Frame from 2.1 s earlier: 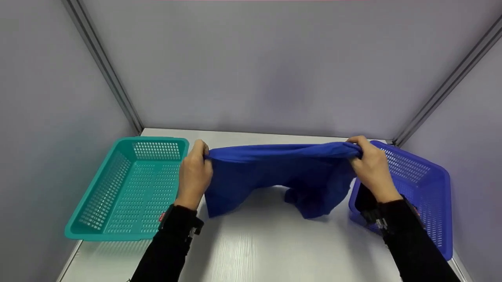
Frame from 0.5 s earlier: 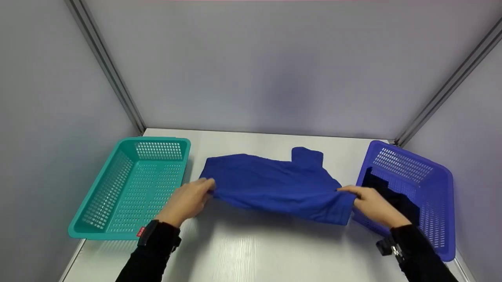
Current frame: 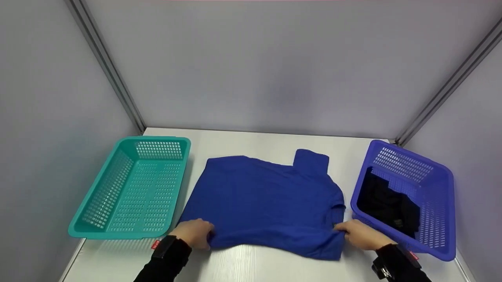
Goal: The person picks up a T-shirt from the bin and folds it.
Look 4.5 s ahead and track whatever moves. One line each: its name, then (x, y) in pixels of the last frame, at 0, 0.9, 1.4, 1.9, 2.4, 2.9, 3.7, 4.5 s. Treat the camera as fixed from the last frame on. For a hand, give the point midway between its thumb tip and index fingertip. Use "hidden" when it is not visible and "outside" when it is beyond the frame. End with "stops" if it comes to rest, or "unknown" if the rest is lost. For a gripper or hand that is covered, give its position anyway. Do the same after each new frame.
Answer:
blue T-shirt: (269, 204) (273, 202) (274, 199) (273, 195) (273, 196) (273, 196) (276, 196) (278, 198)
left hand: (207, 243) (204, 235) (197, 223) (196, 225) (194, 227) (193, 227) (196, 212) (194, 205)
right hand: (337, 235) (336, 219) unknown

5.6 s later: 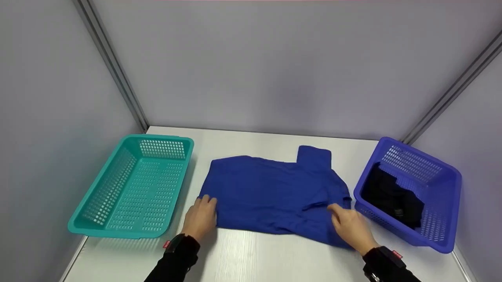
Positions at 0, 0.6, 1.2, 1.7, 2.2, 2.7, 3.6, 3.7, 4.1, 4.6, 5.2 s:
blue T-shirt: (278, 196) (275, 207) (275, 207) (274, 208) (275, 217) (275, 224) (275, 230) (274, 230) (276, 227) stops
left hand: (212, 207) (210, 238) (211, 232) (216, 208) (215, 214) (214, 211) (223, 213) (221, 210) (223, 205) (220, 205) (215, 193)
right hand: (329, 212) (327, 230) (315, 216) (314, 207) (317, 216) (318, 212) (322, 200) (322, 205) (321, 196) (318, 235) (326, 202)

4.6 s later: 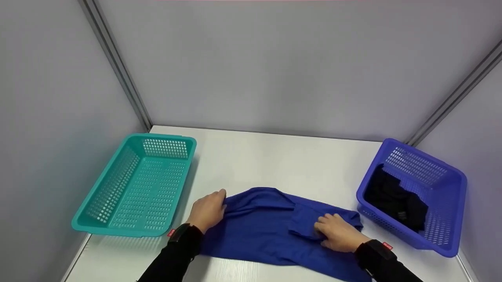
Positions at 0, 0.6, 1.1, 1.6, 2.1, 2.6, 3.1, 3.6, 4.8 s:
blue T-shirt: (278, 229) (278, 227) (278, 216) (276, 224) (278, 234) (281, 233) (279, 233) (278, 233) (271, 219)
left hand: (222, 205) (217, 193) (209, 174) (207, 189) (201, 202) (225, 223) (227, 228) (228, 230) (267, 263)
right hand: (320, 237) (329, 204) (351, 163) (349, 188) (365, 242) (339, 242) (323, 241) (320, 244) (275, 214)

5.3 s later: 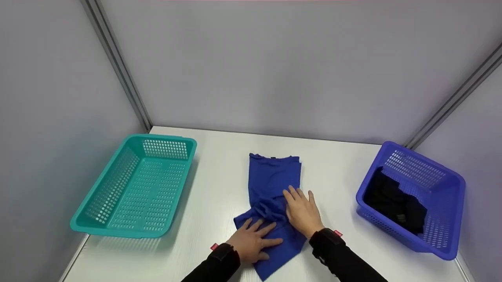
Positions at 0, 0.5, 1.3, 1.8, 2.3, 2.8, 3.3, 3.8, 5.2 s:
blue T-shirt: (271, 209) (264, 184) (266, 189) (265, 185) (270, 192) (273, 208) (272, 202) (271, 203) (271, 194)
left hand: (275, 250) (270, 217) (248, 237) (244, 231) (250, 242) (258, 231) (253, 198) (248, 206) (243, 209)
right hand: (284, 198) (278, 212) (282, 237) (295, 229) (307, 242) (300, 227) (295, 195) (293, 210) (307, 210)

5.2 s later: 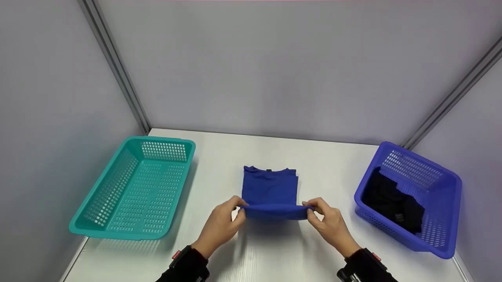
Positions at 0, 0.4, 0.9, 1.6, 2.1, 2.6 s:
blue T-shirt: (271, 195) (272, 204) (271, 232) (268, 234) (267, 230) (267, 226)
left hand: (243, 210) (241, 209) (241, 213) (241, 205) (238, 201) (239, 217)
right hand: (306, 210) (305, 210) (301, 212) (293, 205) (293, 209) (294, 219)

